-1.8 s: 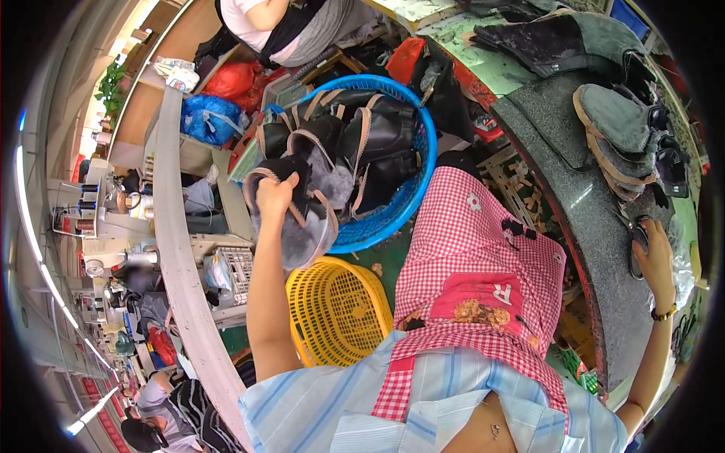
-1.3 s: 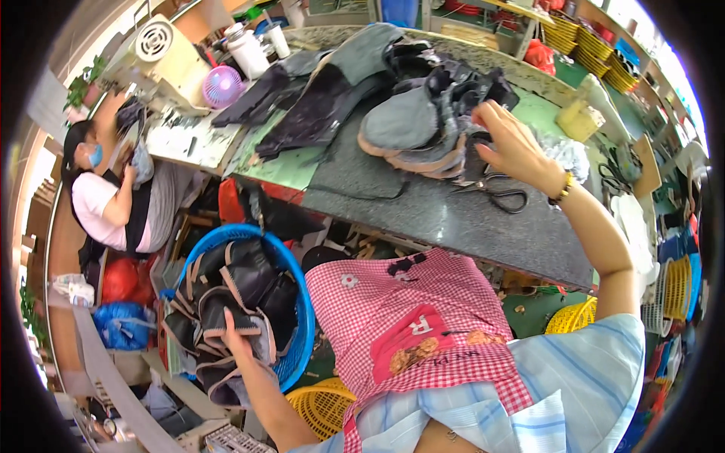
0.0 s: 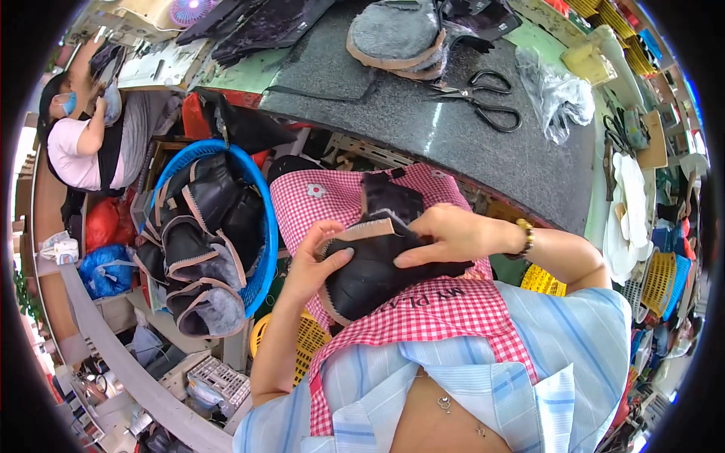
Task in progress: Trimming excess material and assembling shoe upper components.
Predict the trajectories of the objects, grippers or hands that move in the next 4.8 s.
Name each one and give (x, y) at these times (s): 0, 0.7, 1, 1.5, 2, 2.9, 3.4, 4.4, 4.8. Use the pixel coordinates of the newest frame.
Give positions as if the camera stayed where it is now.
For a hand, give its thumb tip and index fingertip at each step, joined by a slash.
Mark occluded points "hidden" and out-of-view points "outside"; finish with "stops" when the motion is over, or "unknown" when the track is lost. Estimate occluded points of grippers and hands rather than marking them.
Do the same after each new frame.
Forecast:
black fur-lined boot upper: (379, 255) (397, 245) (388, 244) (394, 245) (406, 248) (405, 245) (409, 260) (382, 259) (388, 246)
left hand: (351, 252)/(346, 235) (391, 250)/(373, 247) (395, 239)/(393, 226) (407, 227)/(407, 222) (423, 233)/(425, 227) (417, 230)/(422, 231) (369, 221)/(381, 223) (366, 227)/(368, 228) (374, 215)/(373, 211)
right hand: (410, 267)/(422, 249) (410, 243)/(422, 248) (405, 253)/(415, 257) (562, 134)/(565, 129) (463, 214)/(455, 202) (429, 234)/(423, 216) (424, 216)/(429, 213) (332, 185)/(315, 177) (327, 181)/(330, 181)

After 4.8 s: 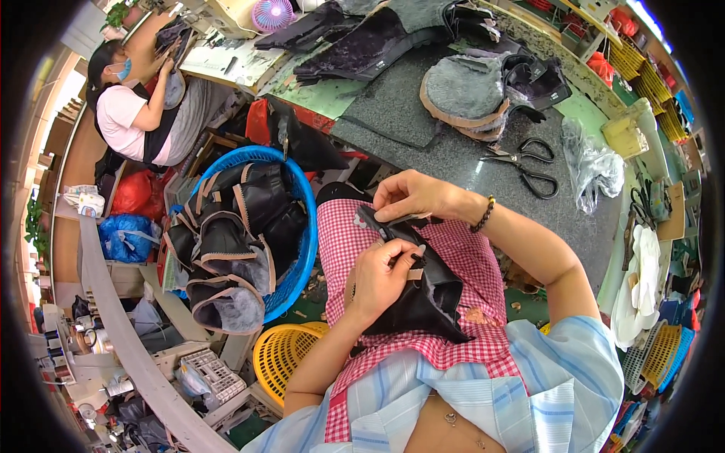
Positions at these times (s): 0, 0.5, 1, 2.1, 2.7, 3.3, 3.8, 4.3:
black fur-lined boot upper: (417, 283) (418, 290) (420, 300) (411, 301) (404, 310) (411, 309) (404, 306) (401, 305)
left hand: (414, 252)/(413, 248) (395, 269)/(393, 269) (367, 275)/(366, 277) (373, 288)/(368, 282) (362, 284)/(363, 283) (368, 273)/(371, 283) (373, 270)/(378, 283) (374, 276)/(377, 287)
right hand: (380, 213)/(381, 214) (403, 248)/(403, 247) (415, 281)/(418, 277) (396, 289)/(396, 281) (389, 288)/(393, 283) (400, 289)/(390, 278) (399, 288)/(380, 275) (392, 282)/(378, 270)

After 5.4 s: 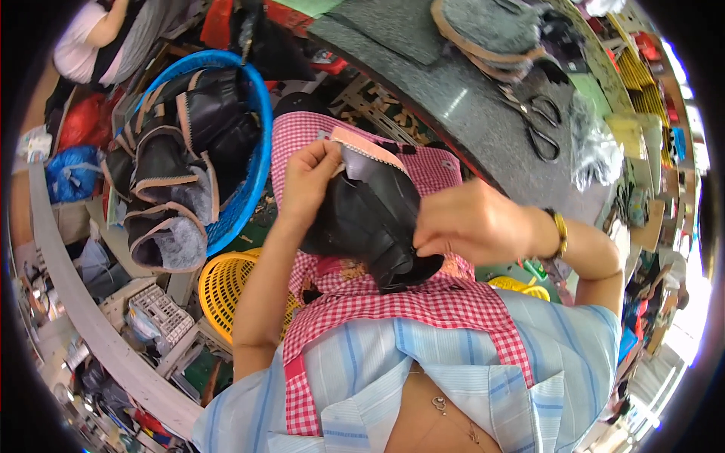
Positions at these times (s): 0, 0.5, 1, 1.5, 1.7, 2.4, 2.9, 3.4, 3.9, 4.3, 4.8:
black fur-lined boot upper: (368, 215) (383, 238) (393, 232) (392, 225) (399, 226) (391, 220) (384, 222) (384, 220) (380, 224) (379, 231) (385, 232)
left hand: (340, 149)/(347, 156) (326, 186)/(329, 177) (365, 188)/(373, 180) (374, 181)/(391, 174) (383, 182)/(400, 177) (379, 180)/(386, 176) (376, 174)/(380, 174) (376, 169)/(377, 184) (360, 177)/(361, 190) (356, 182)/(358, 195) (343, 172)/(344, 184)
right hand: (430, 255)/(433, 243) (406, 254)/(392, 182) (413, 255)/(413, 183) (432, 254)/(439, 198) (422, 290)/(427, 256) (422, 275)/(425, 262) (404, 205)/(407, 197) (406, 209)/(410, 197) (403, 206)/(392, 196) (392, 208)/(395, 200) (382, 203)/(374, 191)

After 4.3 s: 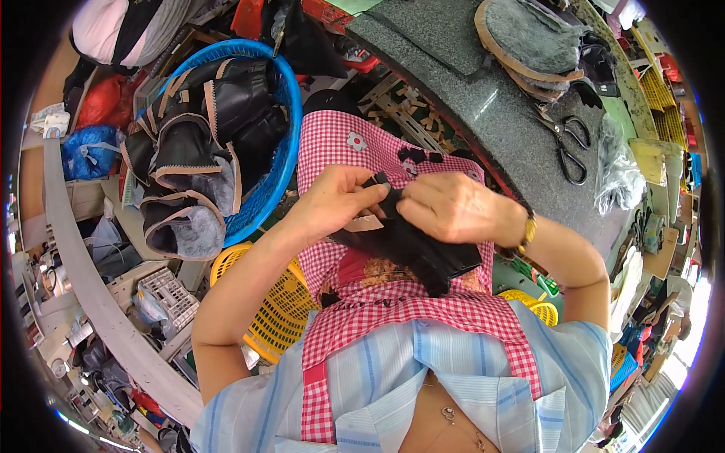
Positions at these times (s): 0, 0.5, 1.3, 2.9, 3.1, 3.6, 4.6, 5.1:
black fur-lined boot upper: (406, 241) (412, 242) (416, 243) (401, 219) (410, 219) (457, 256) (484, 263) (480, 271)
black-handled scissors: (564, 140) (564, 140) (564, 140) (564, 140) (564, 140) (564, 140) (532, 238) (530, 243)
left hand: (386, 189)/(386, 202) (374, 178)/(374, 190) (366, 178)/(369, 195) (361, 163)/(376, 161) (384, 147)/(391, 154) (441, 202)/(444, 204) (481, 215)/(475, 216) (486, 221)/(480, 216)
right hand: (421, 219)/(424, 212) (410, 213)/(405, 200) (398, 210)/(397, 198) (453, 264)/(452, 256) (432, 260)/(429, 258) (552, 177)/(554, 158) (532, 276)/(560, 237) (525, 280)/(552, 237)

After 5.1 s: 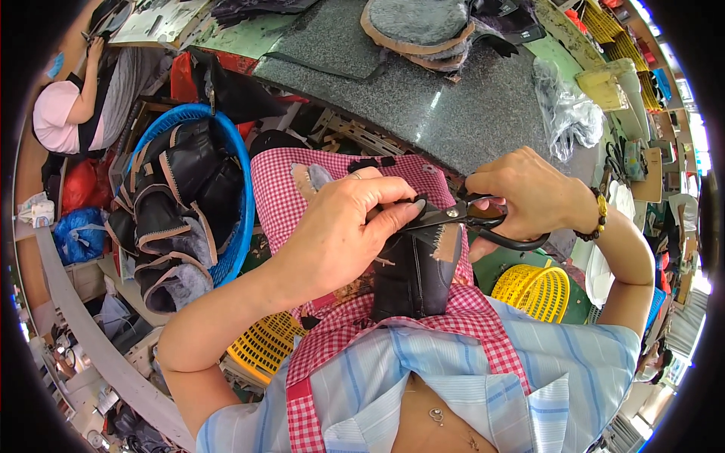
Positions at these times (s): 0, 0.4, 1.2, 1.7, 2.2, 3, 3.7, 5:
black fur-lined boot upper: (408, 260) (398, 263) (381, 256) (263, 251) (176, 245) (185, 249) stops
black fur-lined boot upper: (419, 20) (419, 20) (419, 20) (419, 20) (419, 20) outside (368, 263) (380, 247)
black-handled scissors: (470, 217) (450, 227) (419, 238) (505, 105) stops
left hand: (409, 210)/(407, 207) (397, 216)/(393, 213) (359, 191)/(354, 198) (249, 258)/(255, 283) (160, 222)/(166, 220) (255, 199)/(175, 182) (333, 252)/(344, 244) (368, 253)/(367, 237)
right hand: (477, 256)/(499, 203) (458, 244)/(488, 219) (454, 238)/(462, 213) (526, 115)/(521, 84) (513, 121)/(512, 94) outside (435, 297)/(435, 269) (442, 243)/(446, 238)

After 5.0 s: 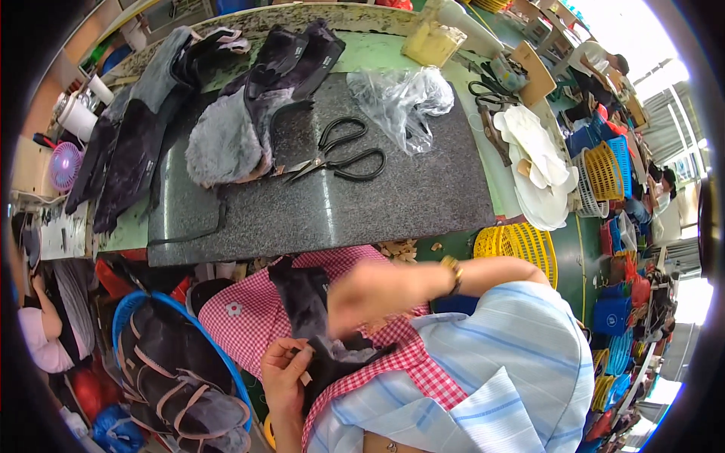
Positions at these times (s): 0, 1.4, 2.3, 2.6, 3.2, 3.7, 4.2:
black fur-lined boot upper: (323, 334) (322, 337) (329, 329) (305, 355) (312, 350) (315, 352) (327, 355)
left hand: (309, 352)/(300, 341) (318, 363)/(318, 355) (304, 359)/(310, 353) (270, 364)/(276, 358) (304, 357)/(308, 354) (312, 357)/(314, 351) (276, 363)/(274, 364)
right hand: (347, 318)/(356, 304) (291, 338)/(315, 337) (337, 292)/(347, 290) (337, 331)/(296, 335) (239, 344)/(236, 339) (256, 357)/(237, 349) (290, 347)/(294, 338)

